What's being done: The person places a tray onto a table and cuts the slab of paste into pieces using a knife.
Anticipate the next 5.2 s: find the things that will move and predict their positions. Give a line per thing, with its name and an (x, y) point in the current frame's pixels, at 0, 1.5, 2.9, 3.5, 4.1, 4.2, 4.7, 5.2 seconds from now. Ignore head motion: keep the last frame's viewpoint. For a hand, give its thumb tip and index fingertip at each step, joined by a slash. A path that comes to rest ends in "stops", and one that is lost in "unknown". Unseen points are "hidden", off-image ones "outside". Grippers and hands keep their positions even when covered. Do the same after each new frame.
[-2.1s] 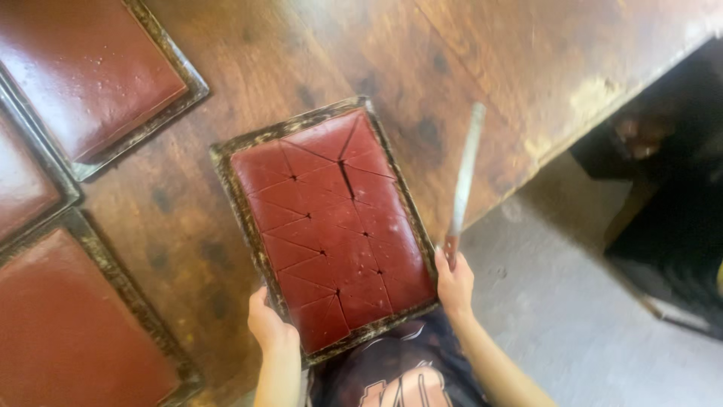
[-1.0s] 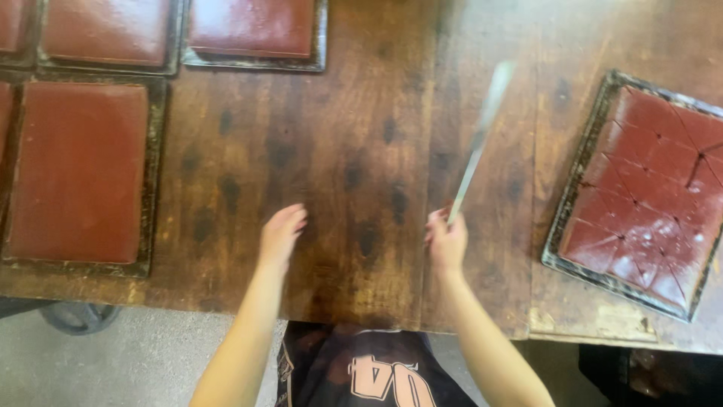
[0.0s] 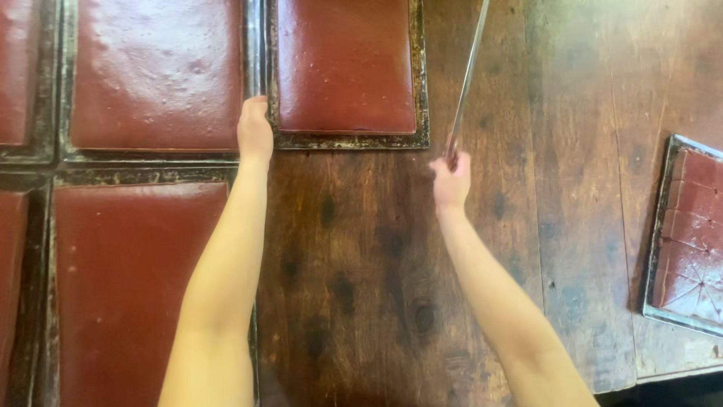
long knife with wooden handle: (467, 85) (443, 63) (526, 182) (474, 241) (394, 231) (397, 231) (399, 232) (393, 230)
metal tray with red paste slab: (345, 59) (343, 58) (401, 185) (416, 248) (423, 256) stops
left hand: (262, 103)/(267, 96) (300, 89)/(267, 95) (365, 277)/(333, 267) (376, 350)/(349, 333) (400, 375)/(351, 332) (400, 373)/(352, 332) (403, 373)/(354, 332) (405, 376)/(357, 329)
right hand: (439, 160)/(447, 152) (430, 114)/(435, 110) (502, 252)/(508, 241) (466, 299)/(469, 281) (415, 262)/(395, 271) (417, 262)/(396, 271) (418, 263)/(398, 271) (411, 265)/(396, 274)

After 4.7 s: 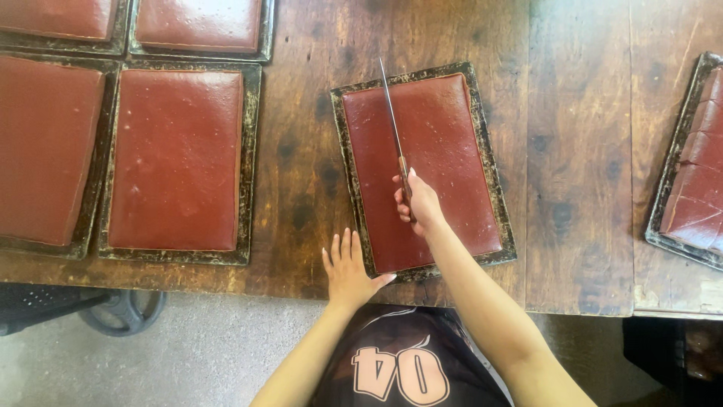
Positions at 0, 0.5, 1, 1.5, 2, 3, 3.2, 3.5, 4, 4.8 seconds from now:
long knife with wooden handle: (398, 142) (394, 144) (434, 135) (443, 144) (439, 146) (398, 151) (399, 152) (401, 160) (400, 163) (400, 167)
right hand: (413, 172)/(396, 182) (407, 177)/(395, 188) (449, 167)/(431, 176) (459, 175)/(442, 184) (455, 177)/(439, 186) (414, 188)/(401, 199) (414, 188)/(401, 200) (416, 192)/(403, 204) (413, 194)/(400, 206) (415, 203)/(403, 213)

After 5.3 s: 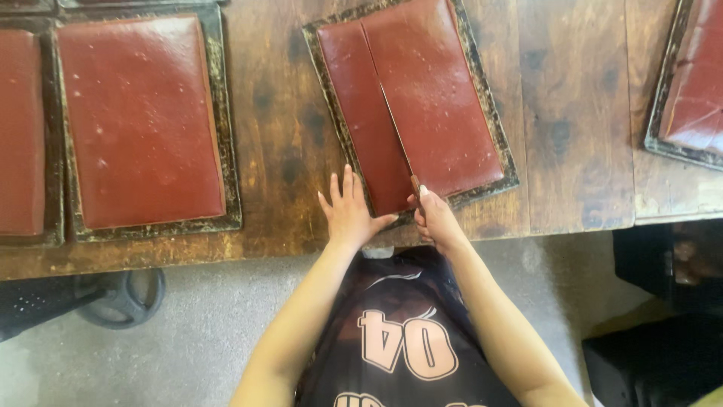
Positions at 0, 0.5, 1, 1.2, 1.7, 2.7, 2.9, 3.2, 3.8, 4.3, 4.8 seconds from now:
long knife with wooden handle: (406, 157) (420, 213) (459, 302) (496, 275) (449, 72) (443, 76) (441, 74) (440, 70) (456, 170) (493, 282) (545, 292)
left hand: (393, 221)/(353, 172) (394, 224)/(354, 177) (399, 228)/(354, 178) (400, 233)/(358, 180) (397, 229)/(358, 178) (398, 226)/(362, 176) (398, 228)/(362, 177) (400, 227)/(363, 177) (398, 235)/(362, 186) (398, 232)/(363, 184) (386, 202)/(360, 221)
right hand: (425, 190)/(411, 203) (441, 246)/(425, 254) (494, 351)/(472, 357) (530, 313)/(505, 323) (468, 109)/(448, 124) (461, 114)/(446, 130) (460, 112)/(446, 128) (458, 106)/(444, 123) (478, 211)/(462, 224) (526, 327)/(505, 336) (576, 339)/(547, 351)

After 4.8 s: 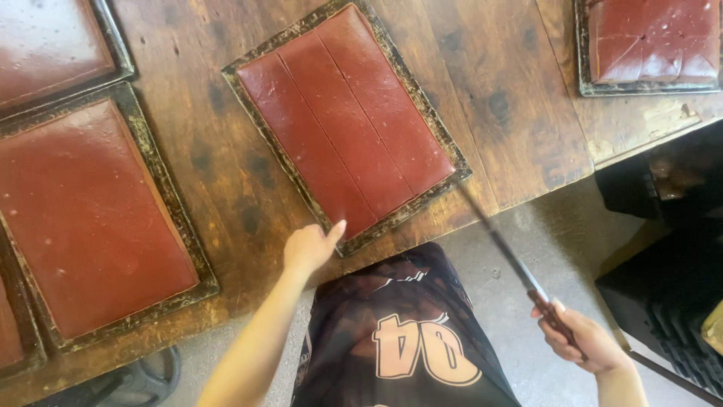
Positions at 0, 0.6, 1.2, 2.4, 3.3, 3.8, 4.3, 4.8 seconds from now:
long knife with wooden handle: (517, 266) (393, 148) (358, 134) (363, 140) (362, 142) (368, 159) (424, 253) (436, 162)
metal tray with red paste slab: (346, 120) (386, 112) (388, 104) stops
left hand: (342, 224)/(325, 247) (274, 180)/(272, 185) (317, 214)/(313, 225) (368, 210)/(320, 177) (371, 209)/(318, 176) (369, 206)/(316, 174) (368, 205)/(316, 175) (357, 223)/(349, 213)
right hand: (554, 305)/(531, 322) (430, 189)/(412, 202) (387, 168)/(373, 182) (395, 178)/(383, 193) (394, 178)/(385, 196) (402, 200)/(393, 216) (466, 306)/(450, 319) (466, 203)/(451, 217)

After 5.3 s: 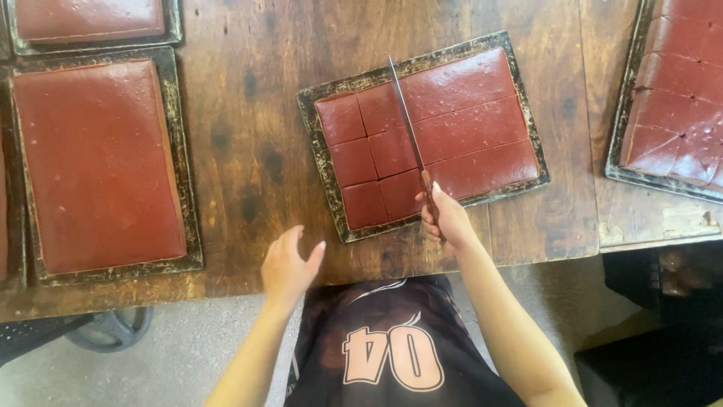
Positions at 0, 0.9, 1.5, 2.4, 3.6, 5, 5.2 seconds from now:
long knife with wooden handle: (416, 147) (415, 146) (412, 154) (440, 249) (446, 130) (431, 149) (429, 139)
left hand: (320, 243)/(299, 227) (402, 217)/(372, 168) (404, 215)/(370, 169) (402, 211)/(370, 170) (407, 208)/(394, 153) (412, 204)/(406, 144) (409, 205)/(404, 147)
right hand: (438, 186)/(420, 199) (436, 190)/(422, 207) (436, 198)/(423, 214) (461, 281)/(444, 294) (461, 174)/(441, 184) (443, 191)/(425, 205) (439, 186)/(423, 200)

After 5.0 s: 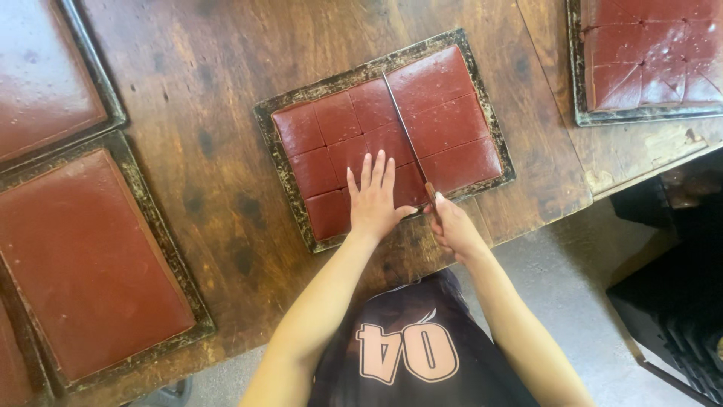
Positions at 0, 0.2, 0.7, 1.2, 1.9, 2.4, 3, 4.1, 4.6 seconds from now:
long knife with wooden handle: (415, 154) (410, 145) (417, 170) (476, 310) (437, 117) (436, 124) (433, 127) (439, 143) (440, 149)
left hand: (413, 212)/(389, 158) (410, 213)/(388, 161) (410, 216)/(389, 163) (416, 219)/(393, 168) (432, 199)/(405, 152) (432, 199)/(409, 148) (432, 202)/(417, 143) (433, 205)/(420, 149) (435, 207)/(421, 150)
right hand: (439, 192)/(425, 209) (434, 188)/(422, 204) (444, 219)/(430, 226) (518, 359)/(493, 371) (464, 158)/(446, 174) (464, 166)/(446, 182) (456, 168)/(442, 186) (456, 183)/(442, 200) (460, 192)/(444, 208)

